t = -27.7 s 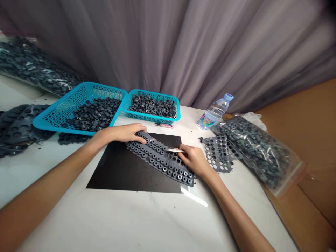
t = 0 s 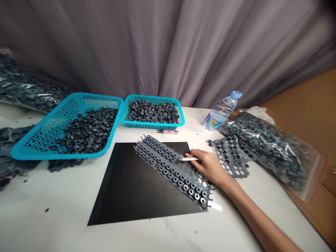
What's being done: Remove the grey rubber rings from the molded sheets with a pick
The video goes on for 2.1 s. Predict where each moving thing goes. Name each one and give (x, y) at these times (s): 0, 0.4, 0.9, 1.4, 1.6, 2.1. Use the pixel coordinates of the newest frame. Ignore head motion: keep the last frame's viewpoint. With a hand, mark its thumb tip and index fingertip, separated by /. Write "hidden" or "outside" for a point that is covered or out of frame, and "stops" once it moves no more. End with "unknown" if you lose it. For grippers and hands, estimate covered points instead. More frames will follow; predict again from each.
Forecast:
grey molded sheet with rubber rings: (171, 169) (171, 169) (171, 168) (172, 168) (174, 174) (165, 186)
white-handled pick: (189, 159) (189, 159) (189, 159) (189, 160) (189, 167) (181, 188)
right hand: (188, 156)/(195, 163) (188, 156)/(195, 163) (188, 155)/(193, 162) (191, 160)/(197, 164) (190, 167)/(196, 169) (176, 203)/(183, 203)

